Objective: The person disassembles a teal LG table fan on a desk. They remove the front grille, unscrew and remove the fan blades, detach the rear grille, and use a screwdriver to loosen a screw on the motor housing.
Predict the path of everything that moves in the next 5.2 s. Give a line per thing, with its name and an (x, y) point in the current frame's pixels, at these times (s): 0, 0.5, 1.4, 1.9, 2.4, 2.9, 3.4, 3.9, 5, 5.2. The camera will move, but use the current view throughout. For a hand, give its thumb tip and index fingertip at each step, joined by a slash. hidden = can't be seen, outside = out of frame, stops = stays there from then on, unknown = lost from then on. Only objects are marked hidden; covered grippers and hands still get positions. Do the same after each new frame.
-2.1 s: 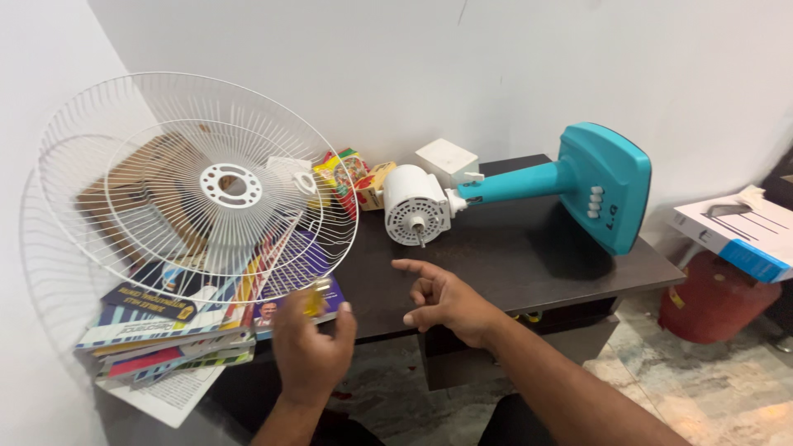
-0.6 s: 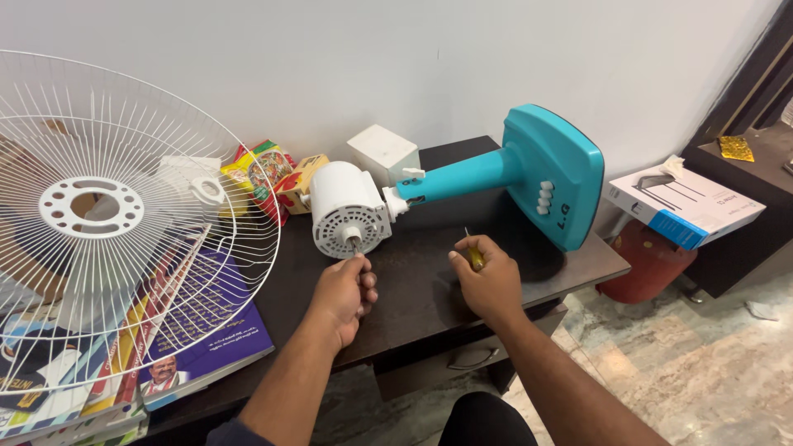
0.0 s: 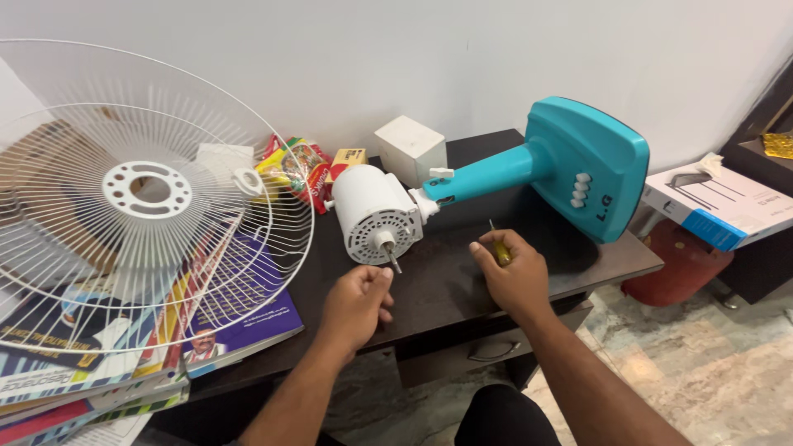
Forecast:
yellow-handled screwdriver: (499, 249) (487, 238) (432, 269) (428, 282) (428, 279) (433, 274) (436, 269) (433, 270) (438, 266) (436, 264)
left hand: (389, 272)/(391, 284) (378, 291)/(364, 274) (386, 286)/(352, 230) (376, 282)/(352, 241) (377, 285)/(352, 242) (376, 283)/(349, 241) (377, 284)/(348, 241) (378, 283)/(349, 241) (380, 285)/(345, 238) (384, 289)/(344, 237)
right hand: (475, 246)/(484, 244) (490, 250)/(475, 241) (432, 267)/(423, 280) (428, 276)/(422, 288) (427, 276)/(426, 287) (433, 270)/(430, 281) (437, 266)/(435, 280) (435, 267)/(433, 281) (440, 256)/(435, 273) (441, 255)/(435, 271)

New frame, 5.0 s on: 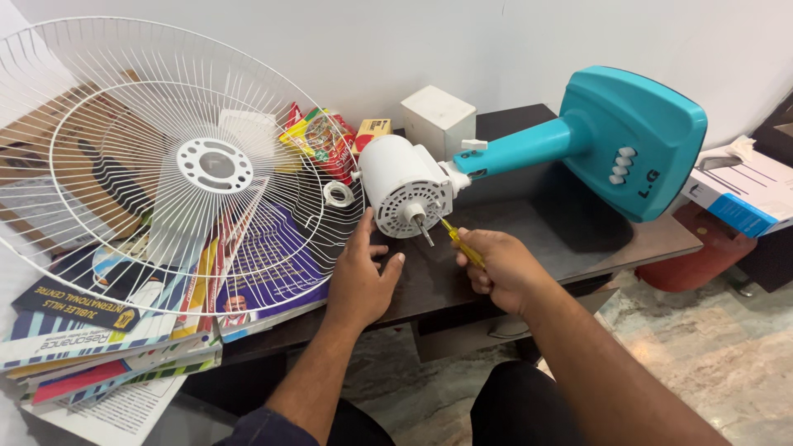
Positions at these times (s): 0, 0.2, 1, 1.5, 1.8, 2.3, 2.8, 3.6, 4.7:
yellow-handled screwdriver: (461, 240) (459, 238) (456, 231) (459, 232) (456, 231) (454, 246) (451, 245) (446, 245) (443, 244)
left hand: (402, 257)/(367, 208) (406, 262)/(366, 207) (411, 269)/(368, 210) (412, 271)/(370, 209) (413, 270)/(369, 209) (451, 274)/(447, 277) (473, 266)/(466, 283) (462, 266)/(461, 281) (451, 255)/(453, 277)
right hand: (464, 230)/(458, 247) (465, 230)/(458, 245) (455, 237)/(466, 241) (456, 237)/(470, 236) (466, 237)/(460, 247) (451, 238)/(447, 253) (447, 241)/(450, 254) (453, 247)/(451, 253) (448, 238)/(447, 247)

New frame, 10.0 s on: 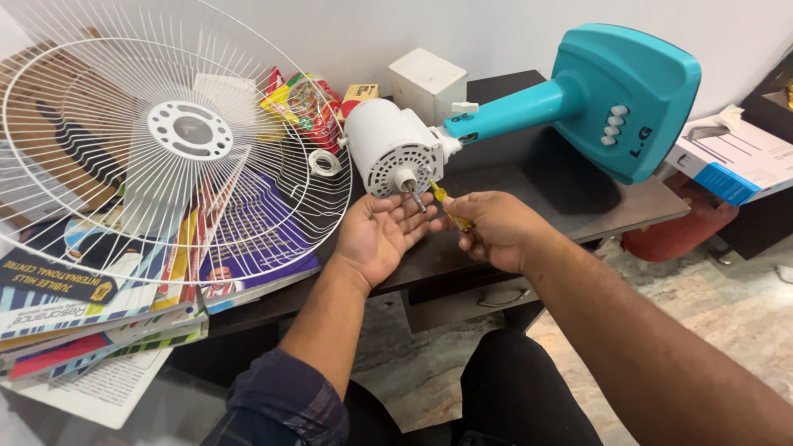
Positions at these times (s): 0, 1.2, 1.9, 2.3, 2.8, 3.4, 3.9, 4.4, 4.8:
left hand: (387, 201)/(416, 193) (396, 203)/(421, 179) (397, 205)/(423, 182) (398, 205)/(425, 180) (396, 205)/(422, 183) (399, 206)/(421, 182) (413, 205)/(424, 190) (418, 211)/(434, 184) (419, 215)/(439, 191)
right hand: (451, 201)/(443, 214) (454, 200)/(445, 214) (461, 194)/(442, 204) (455, 199)/(440, 207) (461, 208)/(440, 197) (458, 212)/(447, 213) (450, 216)/(457, 210) (463, 215)/(451, 208) (460, 211)/(464, 203)

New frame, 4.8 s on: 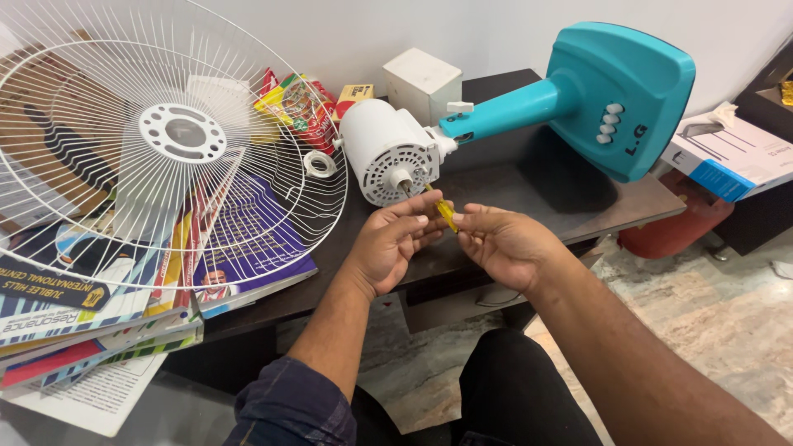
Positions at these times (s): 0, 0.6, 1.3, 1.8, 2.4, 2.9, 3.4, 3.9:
yellow-handled screwdriver: (446, 212) (446, 207) (451, 203) (444, 208) (459, 201) (448, 207) (455, 200) (431, 211)
left hand: (421, 218)/(440, 194) (418, 216)/(431, 189) (406, 208)/(410, 189) (412, 203)/(426, 193) (411, 204)/(427, 190) (411, 204)/(426, 190) (411, 203)/(425, 190) (422, 208)/(423, 190)
right hand: (462, 214)/(465, 205) (461, 210)/(450, 215) (476, 211)/(457, 199) (457, 212)/(445, 217) (480, 196)/(472, 208) (455, 212)/(450, 209) (469, 192)/(446, 212) (435, 218)/(430, 221)

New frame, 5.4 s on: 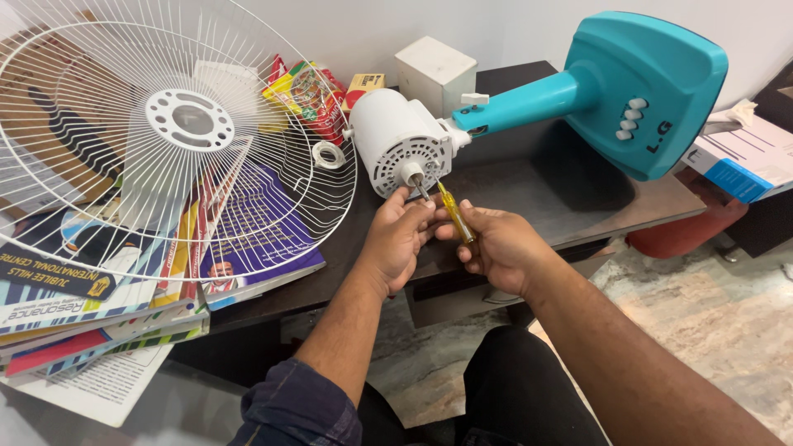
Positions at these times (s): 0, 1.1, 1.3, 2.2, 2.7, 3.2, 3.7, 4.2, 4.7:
yellow-handled screwdriver: (454, 212) (464, 197) (460, 201) (454, 197) (449, 202) (443, 205) (443, 209) (460, 204) (464, 178)
left hand: (429, 203)/(430, 184) (374, 172)/(431, 175) (376, 168)/(435, 168) (379, 165)/(429, 167) (381, 166)/(432, 166) (381, 166)/(431, 166) (383, 167)/(431, 167) (385, 167)/(431, 169) (406, 182)/(425, 180)
right hand: (465, 200)/(442, 217) (471, 189)/(465, 198) (465, 190)/(460, 197) (460, 190)/(450, 188) (447, 200)/(453, 195) (451, 211)/(449, 198) (451, 214)/(440, 203) (456, 212)/(451, 206) (435, 188)/(437, 184)

